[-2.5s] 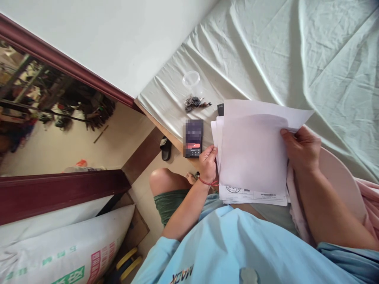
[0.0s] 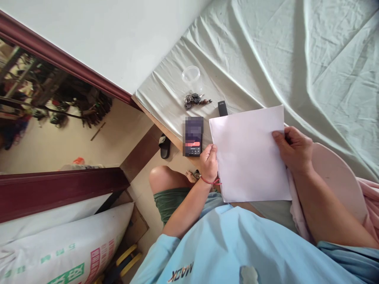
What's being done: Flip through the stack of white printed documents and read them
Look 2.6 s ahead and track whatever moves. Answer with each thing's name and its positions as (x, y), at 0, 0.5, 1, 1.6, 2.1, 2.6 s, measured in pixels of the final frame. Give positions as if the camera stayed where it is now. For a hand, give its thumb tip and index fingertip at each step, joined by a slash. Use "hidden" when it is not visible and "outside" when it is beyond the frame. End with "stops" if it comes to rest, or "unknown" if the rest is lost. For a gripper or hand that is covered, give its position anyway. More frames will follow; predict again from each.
stack of white printed documents: (250, 156) (249, 157) (249, 158) (259, 171) (258, 177) (255, 172)
right hand: (274, 134)/(276, 138) (275, 134)/(284, 118) (277, 131)/(275, 131) (261, 124)/(251, 111) (243, 126)/(242, 133) (239, 125)/(239, 130)

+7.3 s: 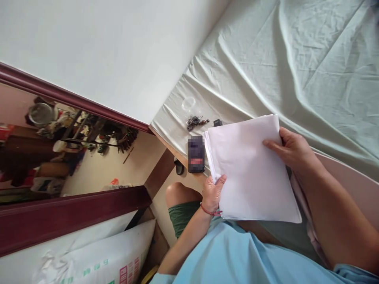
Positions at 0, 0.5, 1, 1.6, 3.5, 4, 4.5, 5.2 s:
stack of white printed documents: (251, 170) (256, 166) (263, 161) (276, 167) (259, 169) stops
left hand: (226, 174)/(226, 174) (221, 172)/(221, 175) (217, 170)/(211, 166) (221, 174)/(223, 174) (218, 171)/(219, 167) (219, 172)/(221, 173) stops

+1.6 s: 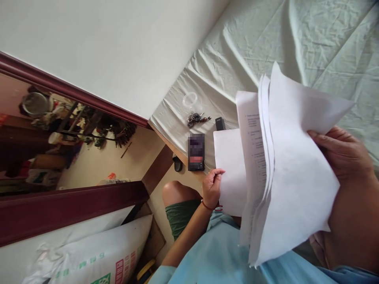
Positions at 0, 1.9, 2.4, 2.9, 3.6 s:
stack of white printed documents: (278, 170) (261, 170) stops
left hand: (221, 174)/(223, 174) (218, 171)/(219, 167) (219, 171)/(221, 173) stops

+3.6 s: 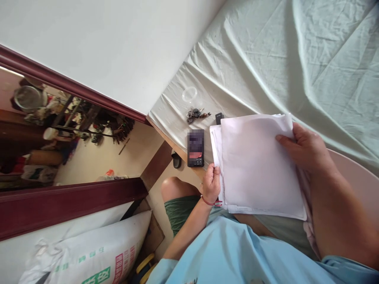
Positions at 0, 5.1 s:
right hand: (279, 139)/(283, 139) (281, 134)/(277, 130)

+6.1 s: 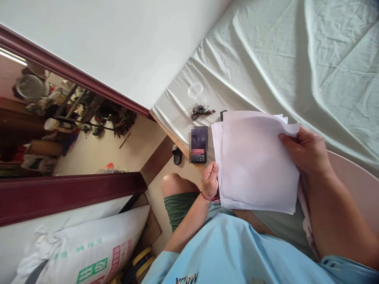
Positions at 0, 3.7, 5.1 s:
right hand: (280, 137)/(278, 135) (344, 122)/(320, 136) unknown

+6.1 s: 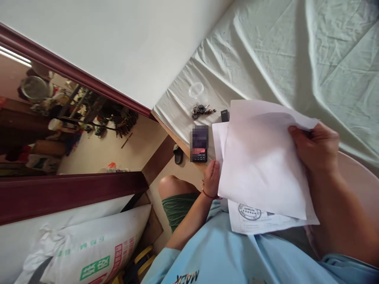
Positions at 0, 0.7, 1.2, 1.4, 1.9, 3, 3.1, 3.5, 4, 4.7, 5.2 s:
stack of white printed documents: (265, 164) (257, 157) (256, 162) (256, 161) (255, 161) (254, 161) (254, 161) (255, 161) (255, 161) stops
right hand: (289, 129)/(289, 124) (285, 132)/(283, 127) (283, 135)/(278, 127) (282, 135)/(277, 127) (282, 137)/(276, 127) (282, 137)/(277, 127) (282, 137)/(276, 127) (281, 136)/(276, 127) (282, 137)/(279, 133) (282, 137)/(287, 141) (285, 133)/(286, 134)

